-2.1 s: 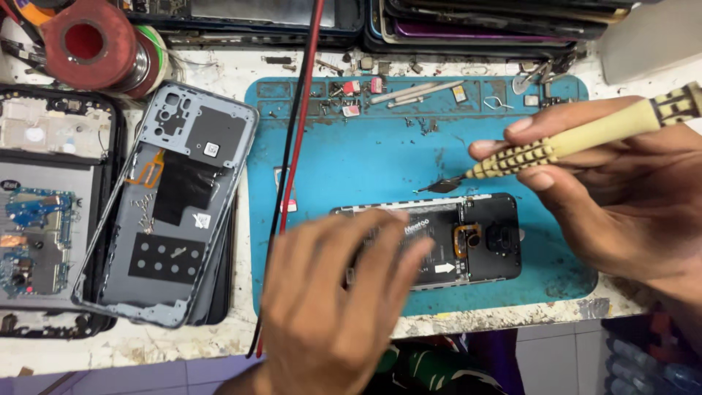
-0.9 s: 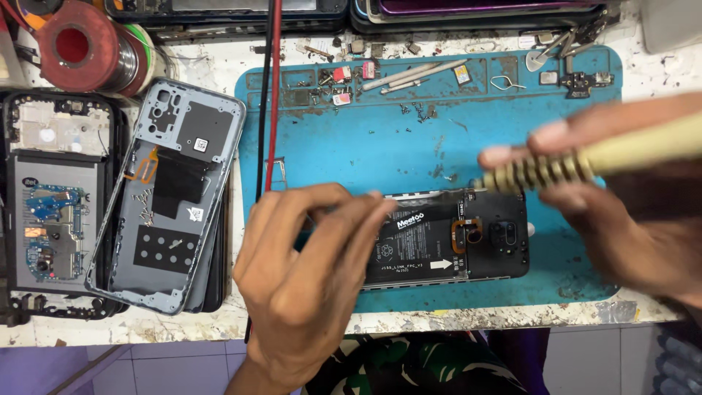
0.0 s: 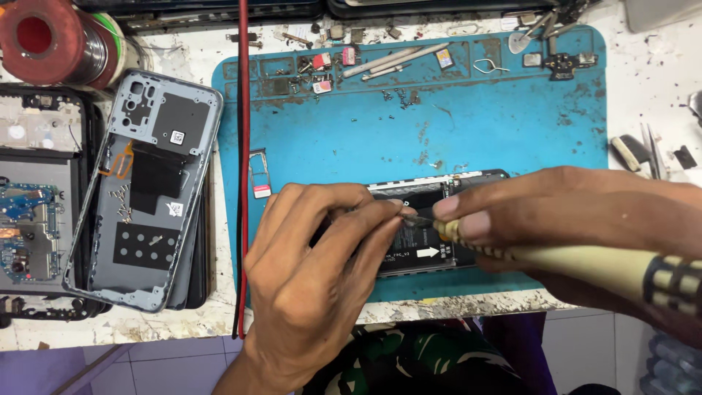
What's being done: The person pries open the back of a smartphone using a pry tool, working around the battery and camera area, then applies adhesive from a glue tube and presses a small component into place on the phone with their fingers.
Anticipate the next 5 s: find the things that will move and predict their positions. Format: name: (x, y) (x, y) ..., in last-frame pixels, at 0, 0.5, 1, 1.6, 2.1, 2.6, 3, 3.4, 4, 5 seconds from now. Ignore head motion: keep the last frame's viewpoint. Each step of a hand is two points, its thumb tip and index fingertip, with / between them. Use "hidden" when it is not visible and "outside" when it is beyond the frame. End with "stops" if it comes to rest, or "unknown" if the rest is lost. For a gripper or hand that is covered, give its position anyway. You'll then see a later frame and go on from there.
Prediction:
cream-handled precision screwdriver: (565, 261) (638, 238) (644, 258) (644, 248) (633, 245) (610, 208) (609, 190) (585, 190) (597, 193) (636, 280)
left hand: (395, 223)/(388, 205) (473, 255)/(461, 206) (492, 317)/(473, 238) (498, 326)/(475, 244) (499, 321)/(476, 239) (461, 252)/(453, 204) (339, 175)/(331, 153) (325, 176)/(316, 168) (470, 274)/(467, 264) (476, 271)/(463, 263)
right hand: (521, 251)/(464, 213) (587, 250)/(577, 203) (587, 274)/(580, 221) (608, 266)/(614, 215) (573, 254)/(561, 208) (598, 202)/(586, 180) (583, 185)/(579, 150) (575, 188)/(583, 147) (570, 201)/(600, 148) (582, 304)/(575, 251)

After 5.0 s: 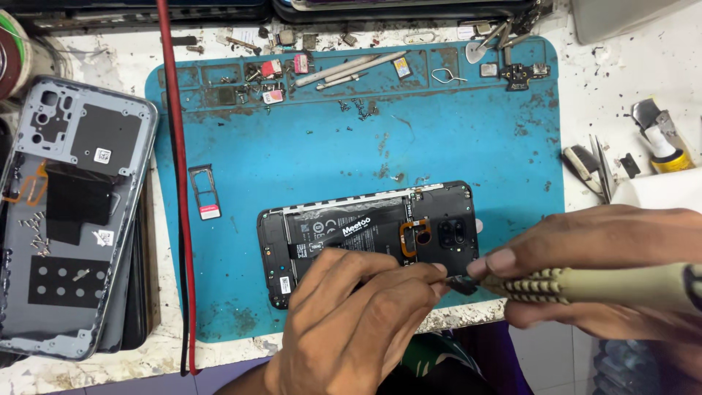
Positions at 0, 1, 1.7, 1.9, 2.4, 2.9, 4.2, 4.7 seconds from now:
cream-handled precision screwdriver: (587, 285) (614, 291) (604, 315) (601, 327) (599, 318) (610, 298) (602, 275) (597, 268)
left hand: (438, 286)/(423, 282) (471, 321)/(458, 270) (439, 299)/(457, 280) (431, 298)/(455, 282) (432, 300)/(455, 282) (443, 313)/(458, 275) (378, 302)/(411, 264) (414, 308)/(437, 275)
right hand: (539, 310)/(531, 259) (570, 303)/(567, 256) (597, 296)/(560, 278) (587, 302)/(550, 286) (555, 274)/(536, 268) (559, 296)/(572, 254) (607, 238)/(625, 246) (607, 228)/(624, 232)

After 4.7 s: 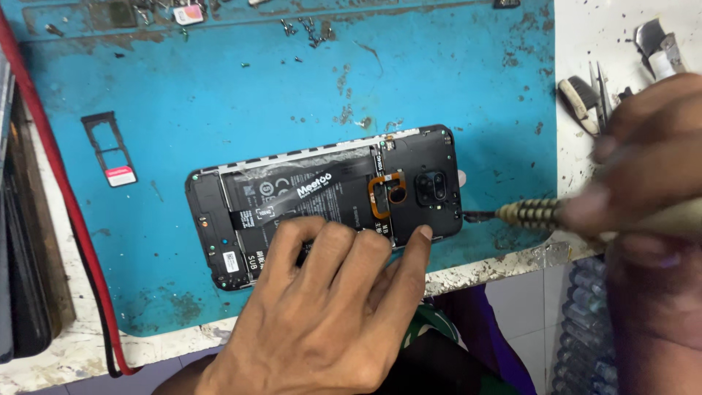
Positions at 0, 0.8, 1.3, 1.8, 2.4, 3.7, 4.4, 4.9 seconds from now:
cream-handled precision screwdriver: (581, 217) (585, 225) (600, 234) (571, 210) (530, 177) (576, 99) outside (464, 98)
left hand: (389, 273)/(414, 234) (350, 274)/(353, 239) (358, 269)/(357, 233) (366, 268)/(363, 228) (322, 277)/(277, 167) (356, 293)/(345, 222) (305, 256)/(267, 210) (284, 238)/(241, 209)
right hand: (593, 175)/(610, 177) (599, 180)/(617, 175) (596, 171)/(614, 160) (501, 175)/(510, 145) (474, 236)/(483, 222) (542, 105)/(562, 56) outside (412, 149)/(408, 95)

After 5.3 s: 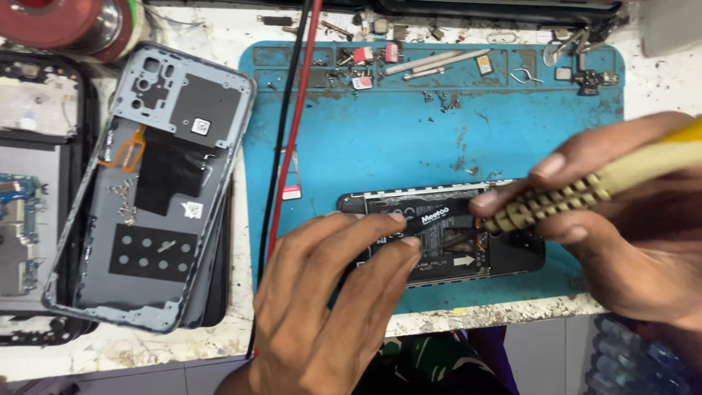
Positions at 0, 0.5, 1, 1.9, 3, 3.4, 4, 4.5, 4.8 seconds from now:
cream-handled precision screwdriver: (603, 184) (699, 201) (696, 238) (635, 301) (621, 233) (626, 237) (638, 218) (610, 211) (618, 216)
left hand: (406, 258)/(401, 241) (454, 286)/(453, 266) (476, 271)/(469, 257) (468, 276)/(467, 259) (510, 331)/(490, 280) (506, 345)/(481, 289) (515, 337)/(489, 286) (526, 361)/(511, 282) (516, 364)/(505, 277)
right hand: (559, 213)/(561, 165) (663, 189)/(645, 153) (616, 253)/(632, 212) (561, 294)/(517, 268) outside/(572, 216) outside/(566, 213) (588, 217)/(588, 190) (596, 228)/(689, 196) (582, 258)/outside

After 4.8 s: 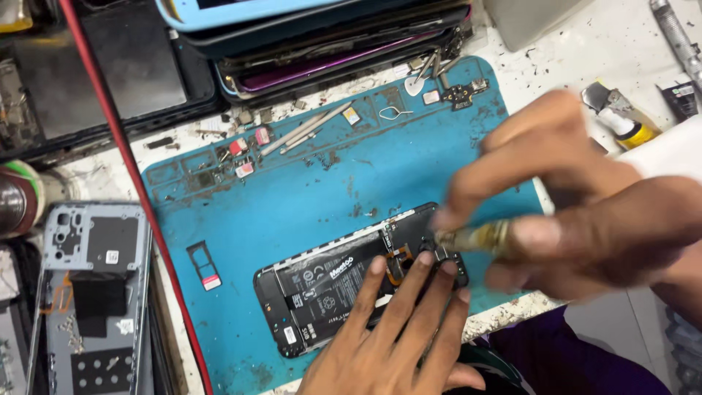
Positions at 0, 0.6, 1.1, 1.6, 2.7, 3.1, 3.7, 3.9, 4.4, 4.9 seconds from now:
cream-handled precision screwdriver: (477, 237) (479, 249) (571, 221) (577, 220) (363, 122) (474, 98) (526, 98) (525, 101) (544, 90) (541, 104)
left hand: (484, 378)/(453, 291) (473, 367)/(430, 302) (444, 323)/(445, 285) (439, 283)/(446, 270) (445, 341)/(435, 297) (444, 358)/(422, 339) (403, 206)/(381, 183) (405, 199)/(388, 185) (377, 213)/(391, 180) (363, 226)/(391, 166)
right hand: (481, 274)/(509, 234) (453, 306)/(481, 274) (557, 219)/(548, 198) (542, 210)/(528, 187) (334, 147)/(327, 120) (455, 118)/(437, 88) (498, 123)/(480, 102) (494, 124)/(475, 99) (505, 117)/(482, 98) (509, 121)/(489, 103)

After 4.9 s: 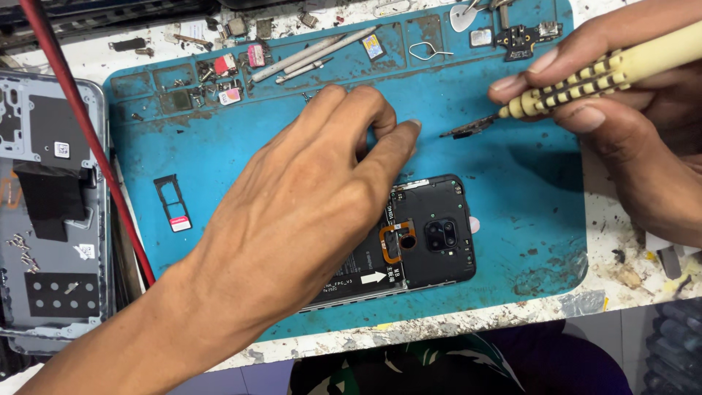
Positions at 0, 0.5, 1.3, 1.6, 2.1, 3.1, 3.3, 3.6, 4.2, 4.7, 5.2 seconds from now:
cream-handled precision screwdriver: (620, 70) (644, 181) (628, 220) (637, 213) (639, 201) (600, 299) (598, 285) (591, 275) (606, 249) (605, 266) (602, 269)
left hand: (359, 191)/(404, 123) (442, 219)/(441, 187) (451, 238)/(453, 205) (448, 230)/(444, 199) (451, 261)/(443, 182) (397, 156)/(394, 112) (399, 165)/(388, 142) (398, 151)/(379, 146) (419, 195)/(396, 173) (389, 191)/(403, 152) (389, 268)/(429, 224)
right hand: (569, 88)/(548, 60) (602, 186)/(598, 140) (616, 223)/(549, 194) (627, 185)/(541, 196) (602, 199)/(583, 164) (563, 310)/(521, 256) (584, 325)/(556, 276) (601, 323)/(576, 258) (581, 292)/(583, 244) (582, 313)/(545, 252) (577, 278)/(555, 223)

